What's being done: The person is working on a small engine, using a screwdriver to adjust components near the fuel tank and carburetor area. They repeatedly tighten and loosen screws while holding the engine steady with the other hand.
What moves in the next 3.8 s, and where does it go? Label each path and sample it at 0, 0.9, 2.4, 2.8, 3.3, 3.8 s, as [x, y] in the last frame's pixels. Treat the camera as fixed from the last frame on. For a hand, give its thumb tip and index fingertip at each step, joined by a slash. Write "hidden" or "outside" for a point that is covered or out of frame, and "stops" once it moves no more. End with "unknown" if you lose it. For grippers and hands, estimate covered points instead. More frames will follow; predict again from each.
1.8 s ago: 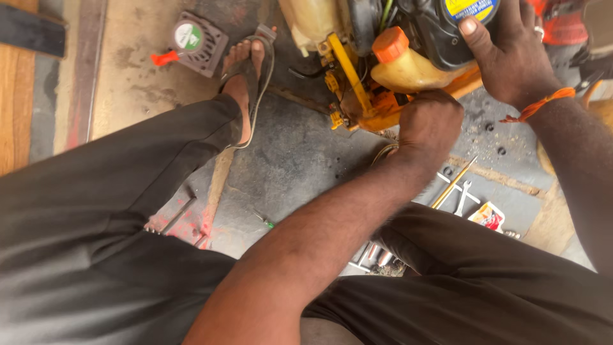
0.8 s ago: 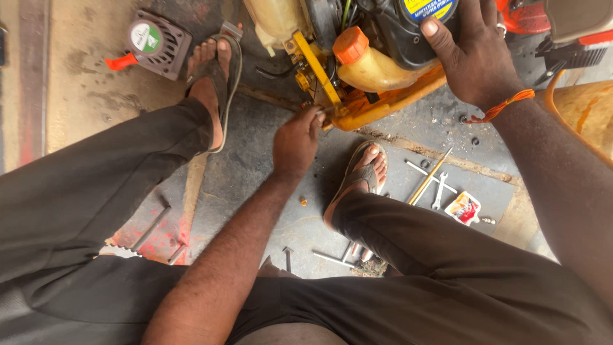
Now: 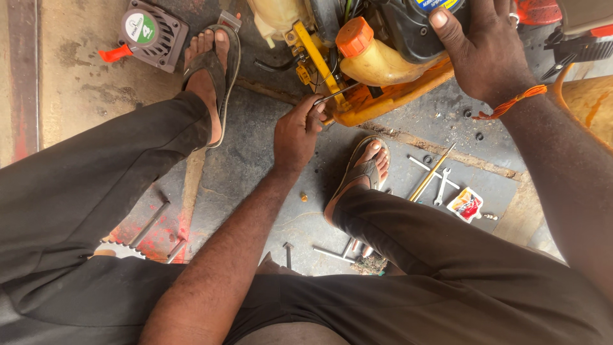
thin metal T-handle wrench: [335, 94] [338, 95] hidden hidden hidden [333, 110]
left hand: [321, 109]/[324, 99] [321, 105]/[319, 108] [352, 98]/[354, 87] [397, 114]/[397, 114] [363, 121]/[359, 103] [322, 120]/[321, 114]
right hand: [433, 22]/outside [408, 42]/outside [405, 26]/outside [406, 21]/outside [407, 30]/outside [405, 29]/outside

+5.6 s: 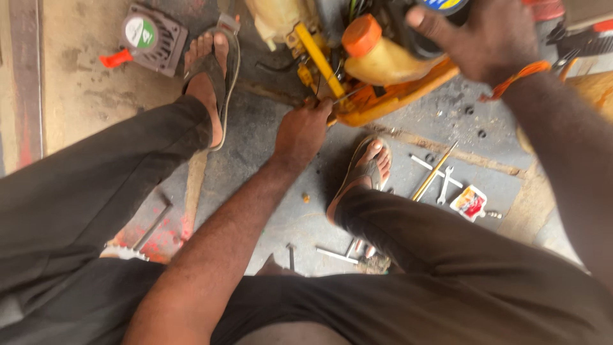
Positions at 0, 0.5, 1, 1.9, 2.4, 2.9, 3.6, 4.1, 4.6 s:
left hand: [322, 114]/[325, 109] [322, 119]/[324, 112] [340, 107]/[334, 107] [334, 109]/[335, 98] [336, 106]/[337, 99] [355, 95]/[339, 106] [374, 100]/[372, 101] [417, 97]/[400, 101] [329, 105]/[334, 107]
right hand: [407, 24]/outside [410, 29]/outside [408, 25]/outside [406, 30]/outside stops

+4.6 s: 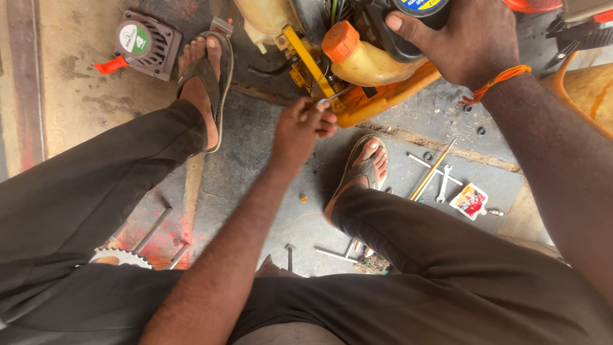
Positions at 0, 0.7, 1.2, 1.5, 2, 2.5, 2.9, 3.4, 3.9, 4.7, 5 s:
thin metal T-handle wrench: [335, 96] [332, 95] [329, 93] [328, 92] [348, 93] [340, 98] [333, 103] [322, 95] [341, 94] hidden hidden
left hand: [322, 105]/[327, 107] [304, 104]/[315, 97] [309, 99]/[321, 92] [311, 96]/[322, 88] [347, 100]/[348, 90] [394, 106]/[394, 94] [331, 106]/[334, 94] [311, 115]/[307, 110] [330, 105]/[325, 101] [355, 93]/[338, 110] [384, 98]/[367, 106]
right hand: [392, 28]/outside [396, 31]/outside [401, 31]/[431, 4] [404, 32]/[429, 4] [398, 30]/[430, 4] [401, 27]/[428, 0] [393, 25]/outside [395, 27]/outside [396, 31]/outside unknown

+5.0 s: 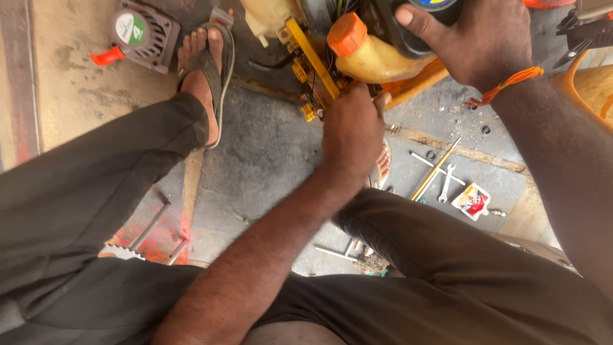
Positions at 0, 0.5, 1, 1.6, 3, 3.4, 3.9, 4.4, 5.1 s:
thin metal T-handle wrench: hidden hidden hidden [332, 95] [338, 88] [342, 90] [340, 93] [338, 97] [344, 94]
left hand: [390, 96]/[372, 104] [401, 98]/[386, 98] [395, 106]/[393, 101] [322, 107]/[316, 105] [319, 100]/[319, 93] [330, 97]/[326, 97] [322, 97]/[326, 111] [319, 99]/[320, 111] [334, 87]/[333, 112]
right hand: [412, 25]/outside [409, 25]/outside [401, 19]/outside [402, 24]/outside [407, 19]/outside [407, 22]/outside [404, 26]/outside [406, 29]/outside [409, 28]/outside

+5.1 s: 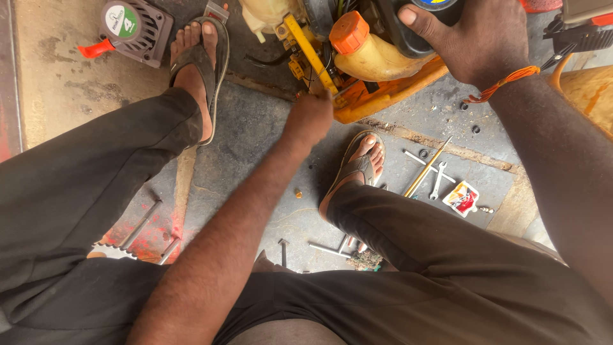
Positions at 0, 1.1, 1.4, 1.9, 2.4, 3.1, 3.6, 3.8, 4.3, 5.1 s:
thin metal T-handle wrench: [340, 92] hidden hidden [314, 84] [331, 94] [337, 89] hidden hidden hidden [332, 102]
left hand: [329, 85]/[328, 109] [439, 104]/[440, 112] [359, 122]/[351, 114] [308, 99]/[306, 86] [320, 103]/[318, 99] [321, 101]/[319, 99] [361, 96]/[357, 91] [377, 102]/[376, 93] [394, 104]/[388, 91] [323, 114]/[318, 112]

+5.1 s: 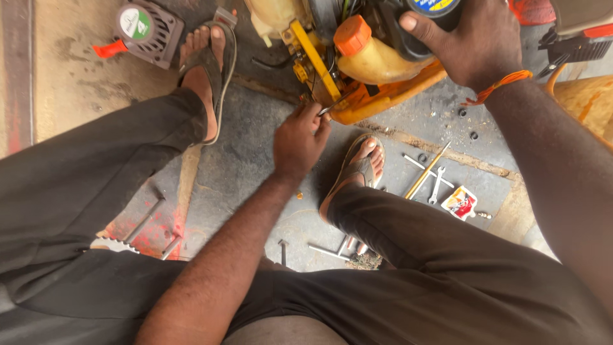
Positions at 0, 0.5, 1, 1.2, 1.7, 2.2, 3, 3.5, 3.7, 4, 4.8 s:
thin metal T-handle wrench: [334, 104] [334, 92] [335, 88] [337, 93] [339, 94] [338, 93] [335, 92] [330, 96] [321, 95] [310, 97] [315, 101]
left hand: [326, 115]/[320, 114] [316, 108]/[314, 105] [317, 98]/[314, 92] [321, 104]/[318, 98] [323, 107]/[321, 103] [382, 107]/[384, 96] [339, 95]/[335, 91] [335, 94]/[330, 93] [318, 98]/[315, 94] [297, 109]/[295, 105] [283, 157]/[284, 151]
right hand: [403, 29]/outside [412, 34]/[441, 7] [417, 32]/[439, 11] [418, 31]/[437, 11] [412, 31]/[435, 11] [411, 30]/[439, 5] [423, 64]/outside [424, 248]/[405, 217] [373, 267]/[364, 244] [336, 252]/[336, 234] [373, 233]/[376, 228]

